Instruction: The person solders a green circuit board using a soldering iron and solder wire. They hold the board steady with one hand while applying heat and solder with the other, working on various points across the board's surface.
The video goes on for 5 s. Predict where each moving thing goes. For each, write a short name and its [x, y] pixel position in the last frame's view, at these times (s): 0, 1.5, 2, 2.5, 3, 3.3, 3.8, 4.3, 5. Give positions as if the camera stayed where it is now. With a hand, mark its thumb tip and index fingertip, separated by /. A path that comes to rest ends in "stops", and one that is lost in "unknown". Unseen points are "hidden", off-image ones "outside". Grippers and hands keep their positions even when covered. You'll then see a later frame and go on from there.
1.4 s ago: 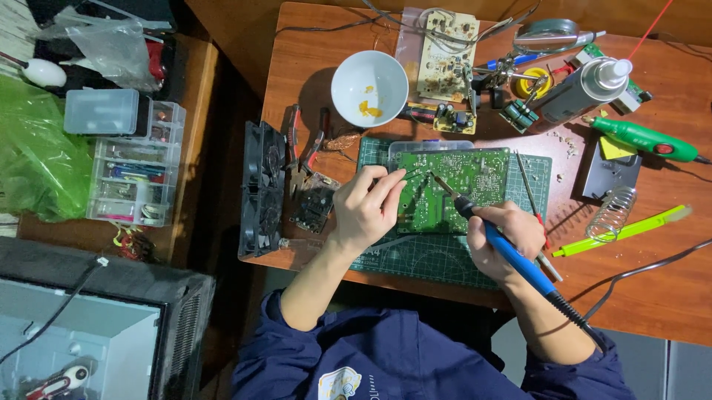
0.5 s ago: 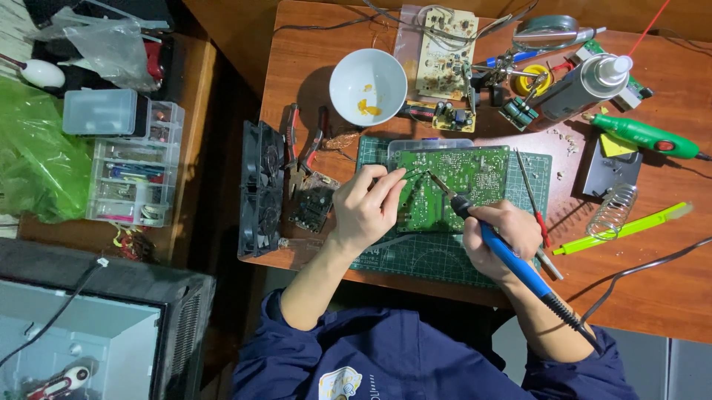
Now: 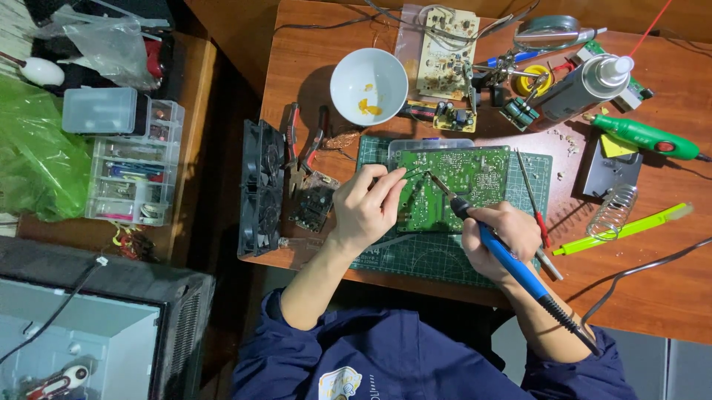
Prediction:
blue soldering iron: [496, 247] [487, 251] [485, 252] [491, 250] [496, 248] [494, 248] [500, 245] [507, 239] [508, 238]
right hand: [473, 217]/[469, 216] [461, 220]/[461, 217] [460, 223]/[459, 218] [470, 222]/[467, 218] [471, 220]/[469, 217] [469, 218]/[465, 216] [476, 213]/[472, 210] [482, 208]/[476, 206] [484, 211]/[478, 208]

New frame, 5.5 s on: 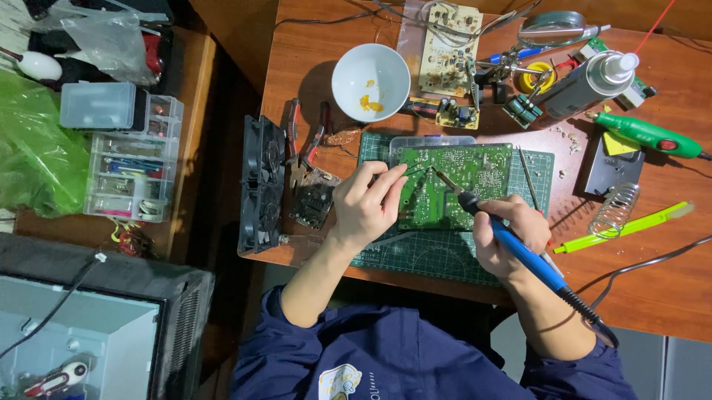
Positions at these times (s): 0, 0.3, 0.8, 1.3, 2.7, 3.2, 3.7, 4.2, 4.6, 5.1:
blue soldering iron: [508, 238] [507, 239] [500, 243] [496, 247] [503, 243] [504, 244] [505, 245] [501, 245] stops
right hand: [483, 209]/[477, 205] [482, 209]/[477, 204] [473, 212]/[469, 207] [471, 218]/[468, 214] [476, 212]/[473, 209] [481, 210]/[476, 208] [480, 211]/[475, 207] [478, 212]/[474, 208] [475, 214]/[472, 211] [474, 219]/[472, 215]

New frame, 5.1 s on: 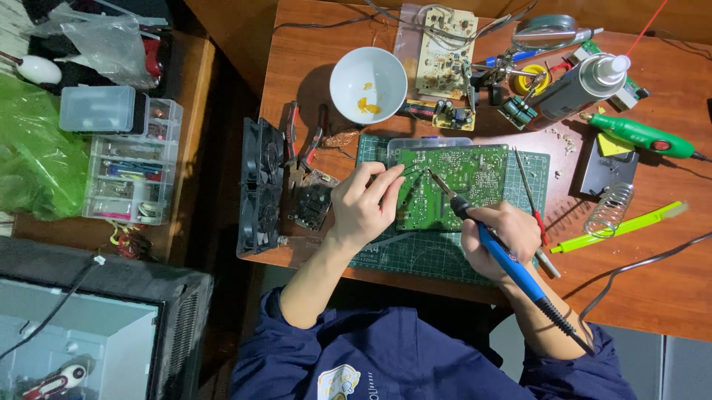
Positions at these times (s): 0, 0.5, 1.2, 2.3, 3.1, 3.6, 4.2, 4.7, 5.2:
right hand: [471, 219]/[469, 216] [475, 213]/[473, 211] [476, 209]/[469, 208] stops

